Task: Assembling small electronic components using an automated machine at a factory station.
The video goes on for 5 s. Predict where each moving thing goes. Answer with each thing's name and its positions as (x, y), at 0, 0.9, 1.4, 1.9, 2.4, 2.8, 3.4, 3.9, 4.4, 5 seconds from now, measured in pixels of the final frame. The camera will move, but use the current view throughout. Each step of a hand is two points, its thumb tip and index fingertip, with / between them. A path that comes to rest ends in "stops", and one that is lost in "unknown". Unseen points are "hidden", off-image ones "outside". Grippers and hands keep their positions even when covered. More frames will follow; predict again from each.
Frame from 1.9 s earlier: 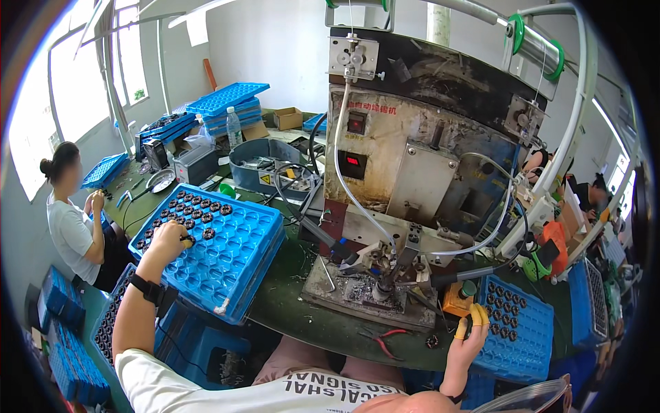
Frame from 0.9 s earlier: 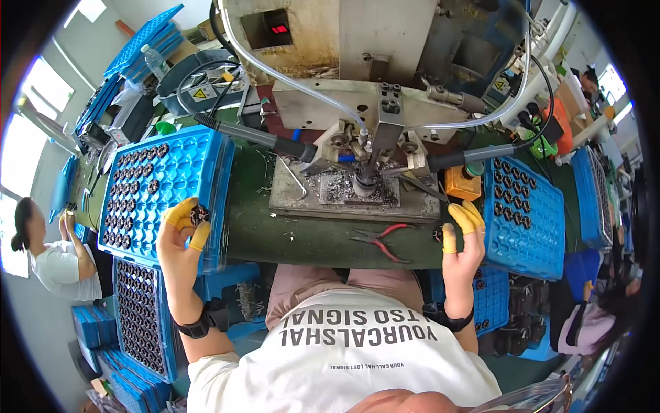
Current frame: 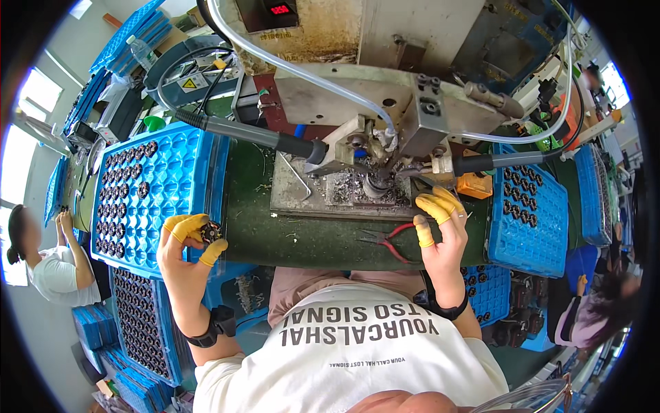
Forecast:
small black ring component: (377, 180) (432, 203) (443, 216) (466, 213) (479, 188) (477, 187) (502, 211) (524, 232) (508, 230) (506, 226)
small black ring component: (210, 232) (212, 231) (304, 203) (373, 171) (378, 179) stops
small black ring component: hidden hidden hidden hidden hidden hidden hidden hidden (110, 225) (152, 204)
left hand: (221, 244)/(204, 220) (222, 241)/(205, 220) (320, 217)/(310, 183) (383, 188)/(364, 153) (375, 206)/(352, 149) (156, 229)/(149, 215) (142, 227)/(131, 213) (118, 232)/(111, 220) (114, 225)/(104, 213) (161, 215)/(143, 194)
right hand: (414, 217)/(421, 200) (424, 224)/(424, 181) (425, 235)/(435, 193) (451, 220)/(462, 193) (469, 189)/(484, 175) (468, 191)/(483, 175) (487, 207)/(505, 196) (505, 233)/(525, 220) (497, 228)/(507, 218) (509, 225)/(517, 217)

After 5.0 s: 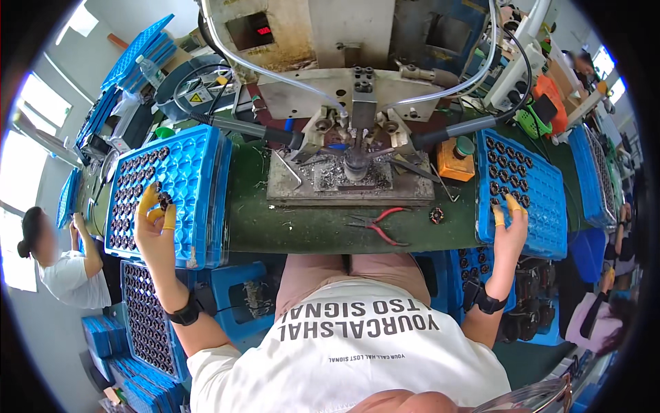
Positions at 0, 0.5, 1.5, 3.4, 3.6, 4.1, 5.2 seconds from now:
small black ring component: (356, 163) (356, 163) (430, 176) (492, 180) (524, 197) (517, 218) (508, 210)
small black ring component: (164, 199) (190, 206) (351, 161) (358, 160) stops
small black ring component: hidden (131, 239) (131, 239) (129, 238) (128, 238) (146, 198) (191, 190)
left hand: (172, 208)/(156, 189) (196, 215)/(184, 195) (363, 174)/(348, 142) (140, 240)/(134, 231) (136, 243)/(133, 235) (158, 204)/(153, 191) (199, 207)/(184, 187)
right hand: (501, 207)/(508, 198) (401, 201)/(405, 183) (414, 183)/(426, 159) (483, 176)/(496, 162) (520, 202)/(530, 192) (512, 224)/(520, 213) (506, 217)/(514, 208)

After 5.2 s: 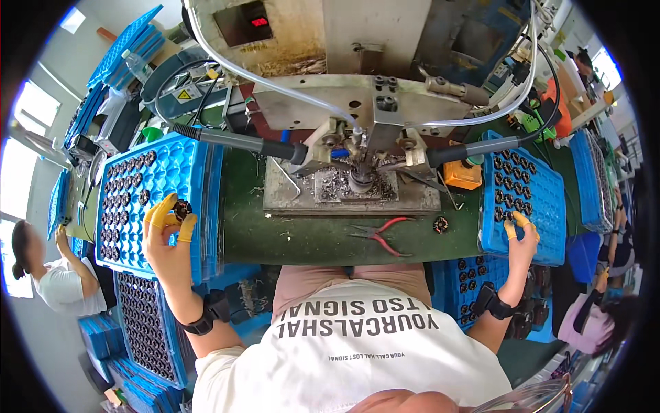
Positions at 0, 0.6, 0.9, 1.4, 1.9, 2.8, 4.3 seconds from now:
small black ring component: (361, 176) (361, 176) (366, 170) (418, 182) (457, 171) (521, 231) (518, 221)
small black ring component: (181, 210) (203, 226) (262, 208) (362, 167) (363, 176) hidden (358, 172)
left hand: (191, 218)/(174, 197) (215, 231)/(193, 210) (278, 221)/(260, 191) (367, 187)/(349, 153) (371, 195)/(352, 152) (212, 225)/(206, 218) (236, 239)/(241, 228)
right hand: (507, 223)/(516, 214) (377, 189)/(389, 165) (361, 187)/(378, 163) (418, 201)/(416, 166) (449, 178)/(467, 160) (513, 232)/(525, 220) (521, 251)/(524, 246)

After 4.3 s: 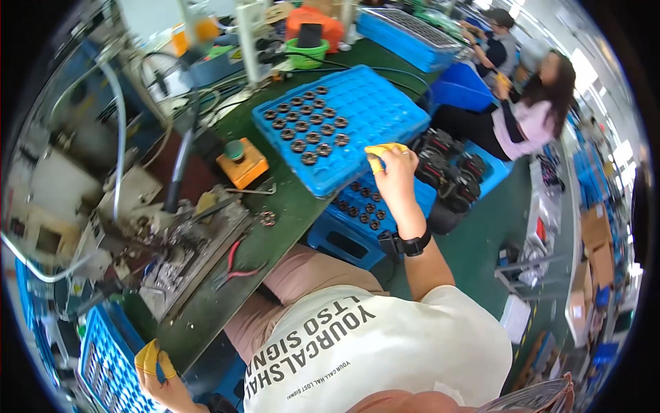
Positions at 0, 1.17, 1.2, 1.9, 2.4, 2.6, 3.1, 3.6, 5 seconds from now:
small black ring component: (175, 258) (175, 258) (175, 258) (175, 258) (191, 240) (195, 235) (212, 231) (228, 217) (194, 255)
small black ring component: hidden hidden hidden (113, 374) (114, 375) (106, 375) (158, 275) (169, 252) (171, 248)
left hand: (157, 354)/(152, 345) (126, 398)/(117, 390) (125, 397)/(116, 389) (119, 381)/(105, 367) (117, 379)/(107, 373) (110, 380)/(100, 374) (174, 278)/(150, 263) (184, 254)/(161, 246) (189, 261)/(173, 246)
right hand: (371, 157)/(369, 150) (340, 152)/(341, 146) (332, 156)/(332, 150) (184, 258)/(173, 227) (204, 258)/(187, 225) (207, 254)/(191, 223) (221, 248)/(209, 217) (236, 232)/(229, 201) (205, 264)/(184, 244)

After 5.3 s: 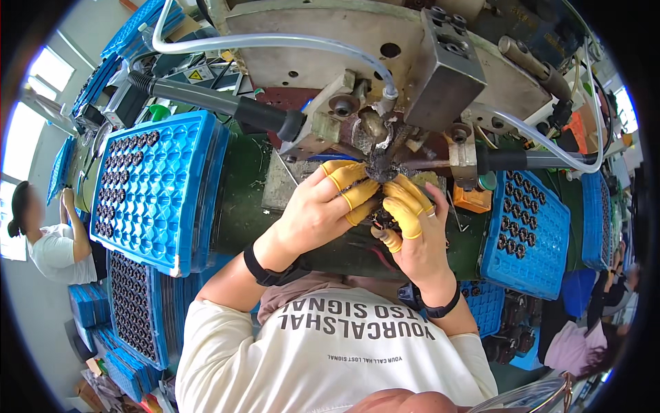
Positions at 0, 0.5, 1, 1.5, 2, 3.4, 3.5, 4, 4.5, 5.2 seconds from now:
small black ring component: (385, 219) (387, 216) (479, 194) (489, 204) (523, 285) hidden hidden hidden hidden hidden
small black ring component: (378, 187) (381, 190) (372, 184) (372, 184) (372, 184) (372, 184) (372, 184) (372, 184) (372, 184) (423, 202)
small black ring component: hidden hidden hidden hidden (114, 186) (183, 214) (198, 210) (222, 222) (245, 225) (359, 179)
left hand: (363, 204)/(375, 186) (361, 208)/(378, 186) (370, 200)/(346, 149) (141, 202)/(141, 187) (112, 186)/(109, 179) (186, 222)/(169, 194) (202, 222)/(186, 195) (236, 233)/(213, 206) (260, 236)/(243, 208) (372, 200)/(357, 161)
right hand: (376, 227)/(386, 198) (376, 228)/(389, 197) (472, 200)/(491, 188) (482, 206)/(501, 189) (508, 289)/(532, 275) (445, 288)/(447, 278) (437, 298)/(434, 285) (397, 233)/(393, 217) (373, 203)/(391, 174) (412, 221)/(425, 185)

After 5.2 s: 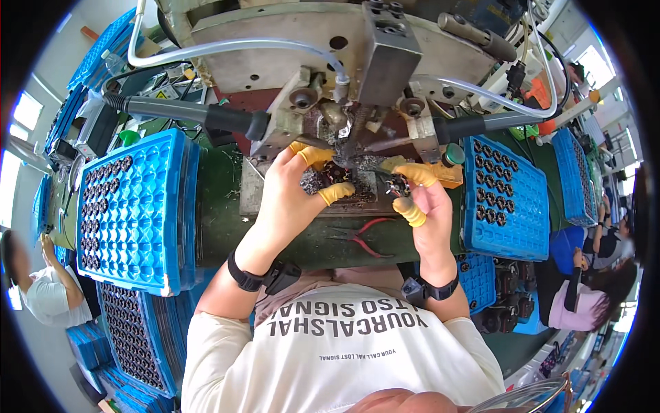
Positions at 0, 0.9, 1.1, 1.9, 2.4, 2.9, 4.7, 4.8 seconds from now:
small black ring component: (397, 186) (449, 178) (448, 174) (503, 190) (512, 225) hidden (509, 230) (509, 230)
small black ring component: (332, 172) (342, 175) stops
small black ring component: hidden hidden hidden hidden (83, 206) (168, 218) (191, 233) (191, 233)
left hand: (348, 192)/(328, 156) (358, 188)/(335, 153) (354, 192)/(329, 152) (99, 213)/(95, 209) (91, 200)/(84, 186) (179, 229)/(157, 201) (203, 241)/(180, 223) (203, 241)/(180, 223)
right hand: (390, 206)/(398, 170) (437, 186)/(457, 170) (442, 178)/(456, 163) (494, 193)/(506, 179) (505, 232)/(513, 220) (488, 214)/(510, 202) (346, 194)/(361, 165) (345, 194)/(360, 165)

